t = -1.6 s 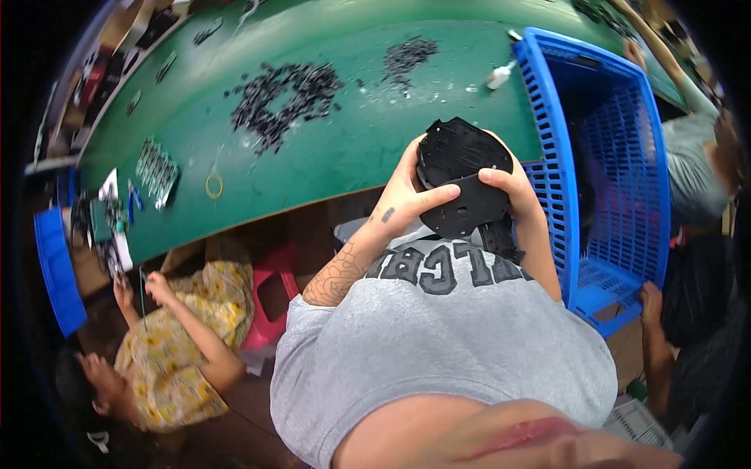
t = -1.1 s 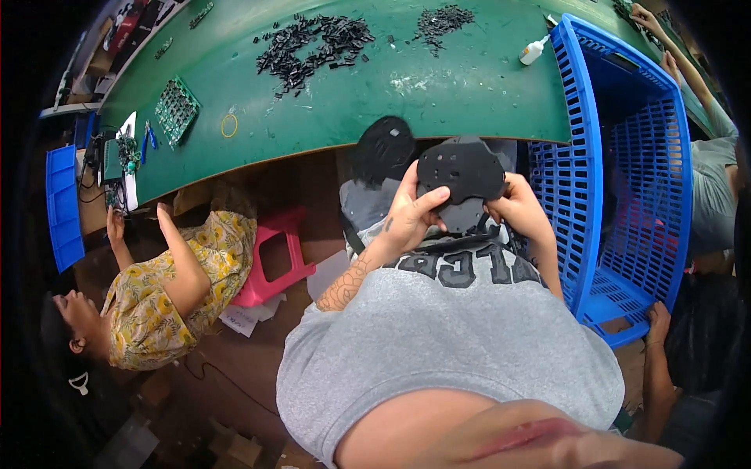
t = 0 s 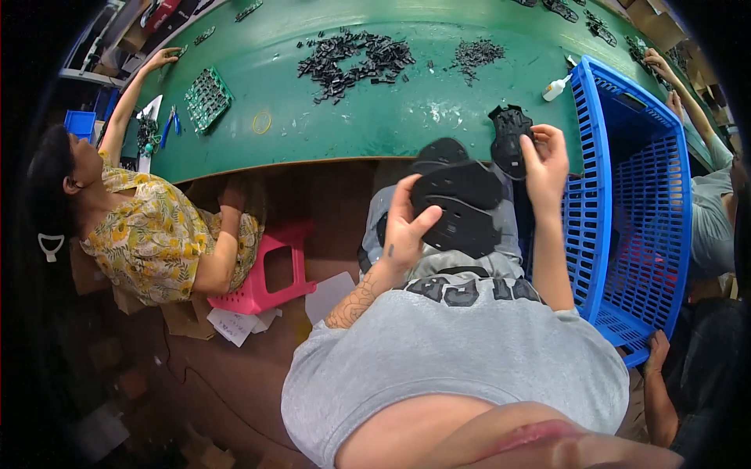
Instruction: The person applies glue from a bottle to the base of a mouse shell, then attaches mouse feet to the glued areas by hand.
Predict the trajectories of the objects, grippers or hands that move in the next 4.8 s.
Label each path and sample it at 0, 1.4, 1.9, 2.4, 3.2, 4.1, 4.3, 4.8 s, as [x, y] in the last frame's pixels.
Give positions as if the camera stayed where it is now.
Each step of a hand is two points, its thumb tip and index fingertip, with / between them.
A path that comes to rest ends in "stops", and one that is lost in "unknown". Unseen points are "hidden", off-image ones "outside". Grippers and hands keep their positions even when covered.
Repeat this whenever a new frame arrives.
black mouse shell base: [442, 156] [442, 156] [442, 156] [442, 156] [321, 169] [329, 130] stops
black mouse shell base: hidden [465, 148] [369, 153] [369, 121] stops
black mouse shell base: [512, 140] [497, 132] [497, 132] [497, 132] [497, 132] [497, 132] [484, 128] [469, 125]
black mouse shell base: hidden [540, 122] [553, 116] [574, 170] [550, 136] [502, 113] [498, 112] [488, 109]
black mouse shell base: hidden [588, 143] [568, 129] [557, 123] hidden [553, 116] stops
left hand: [440, 214]/[427, 178] [436, 170]/[429, 173] [349, 171]/[346, 175] [392, 200]/[400, 191] [315, 156]/[297, 146] [396, 129]/[394, 105] [467, 168]/[480, 144] [455, 148]/[456, 130]
right hand: [524, 138]/[530, 131] [540, 128]/[552, 119] [547, 117]/[561, 107] [598, 176]/[586, 146] [542, 121]/[555, 108] [505, 112]/[500, 97] [505, 111]/[500, 96] [492, 114]/[489, 99]

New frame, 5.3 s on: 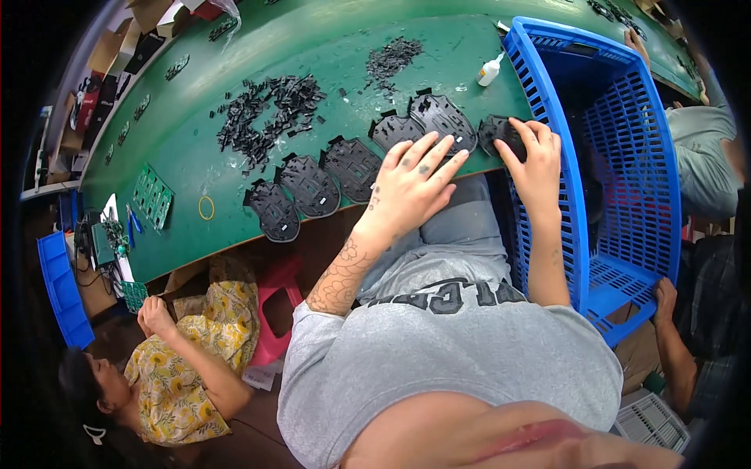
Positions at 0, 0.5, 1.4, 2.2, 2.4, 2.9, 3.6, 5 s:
black mouse shell base: [501, 137] [495, 126] [479, 84] stops
left hand: [446, 185]/[460, 153] [451, 185]/[466, 157] [444, 201]/[464, 179] [498, 180]/[516, 156] [491, 178]/[512, 152] [492, 180]/[512, 157] [487, 184]/[513, 159] [445, 195]/[465, 167]
right hand: [502, 143]/[513, 122] [488, 107]/[520, 103] [410, 94]/[411, 87] [504, 111]/[501, 103] [521, 138]/[519, 129] [525, 145]/[524, 137] [520, 143]/[523, 138] [407, 98]/[404, 91]

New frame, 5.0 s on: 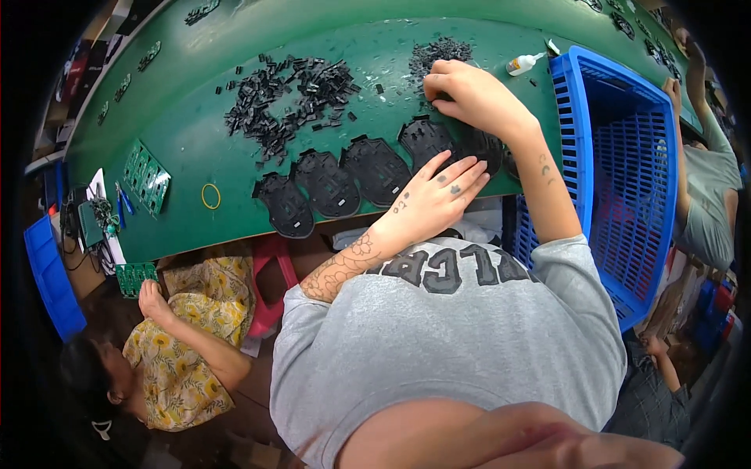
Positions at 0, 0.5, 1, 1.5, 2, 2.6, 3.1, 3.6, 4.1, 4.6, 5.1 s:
right hand: [438, 101]/[437, 93] [504, 131]/[504, 120] [510, 156]/[508, 146] [506, 156]/[507, 149] [501, 139]/[503, 130] [440, 110]/[438, 103] [472, 159]/[465, 151] [464, 164]/[460, 156] [464, 164]/[461, 155] [460, 163]/[462, 156] [442, 98]/[436, 88]

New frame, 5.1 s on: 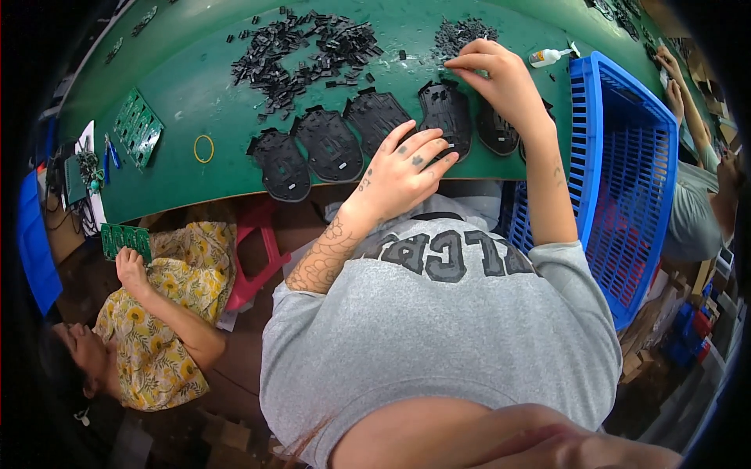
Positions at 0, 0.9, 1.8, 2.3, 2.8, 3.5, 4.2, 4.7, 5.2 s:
left hand: [431, 173]/[454, 157] [405, 167]/[415, 153] [404, 167]/[414, 150] [338, 165]/[336, 144] [337, 151]/[327, 124] [343, 149]/[334, 124] [351, 149]/[339, 125] unknown
right hand: [459, 74]/[454, 64] [422, 135]/[421, 127] [448, 63]/[447, 56] [457, 67]/[457, 61] [451, 54]/[449, 46] [440, 51]/[438, 43] [379, 135]/[373, 126] stops

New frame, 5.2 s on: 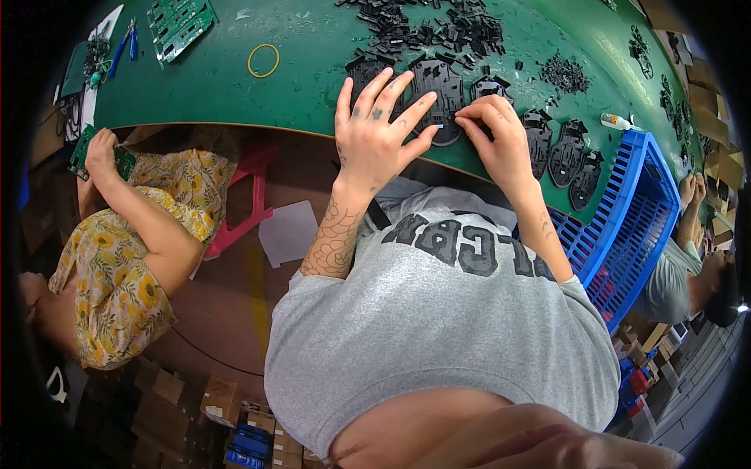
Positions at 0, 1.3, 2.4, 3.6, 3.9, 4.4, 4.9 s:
left hand: [429, 126]/[434, 98] [429, 144]/[448, 119] [345, 116]/[348, 92] [359, 117]/[364, 109] [355, 122]/[360, 113] [351, 130]/[356, 120] [350, 138]/[360, 125]
right hand: [461, 121]/[465, 115] [555, 102]/[557, 94] [545, 89]/[547, 80] [404, 114]/[401, 104] [399, 124]/[400, 114] [393, 135]/[389, 123] [603, 143]/[632, 143]

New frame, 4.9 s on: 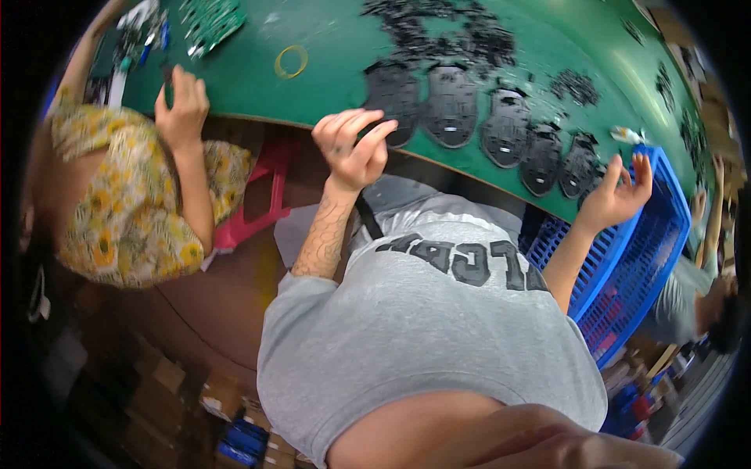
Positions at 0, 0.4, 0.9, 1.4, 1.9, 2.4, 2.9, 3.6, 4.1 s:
small white glue bottle: [625, 135] [625, 135] [643, 134] [616, 225] [604, 224] [603, 221] [586, 219] [588, 218] [571, 207]
left hand: [374, 136]/[384, 125] [332, 136]/[311, 119] [322, 113]/[308, 98] [322, 107]/[311, 91] [325, 108]/[315, 92] unknown
right hand: [602, 146]/[630, 146] [595, 114]/[633, 122] [630, 135]/[635, 127] [616, 232]/[614, 224] [600, 220]/[603, 220] [597, 214]/[600, 217] [579, 214]/[582, 211] [576, 212]/[581, 207] [555, 201]/[565, 195]

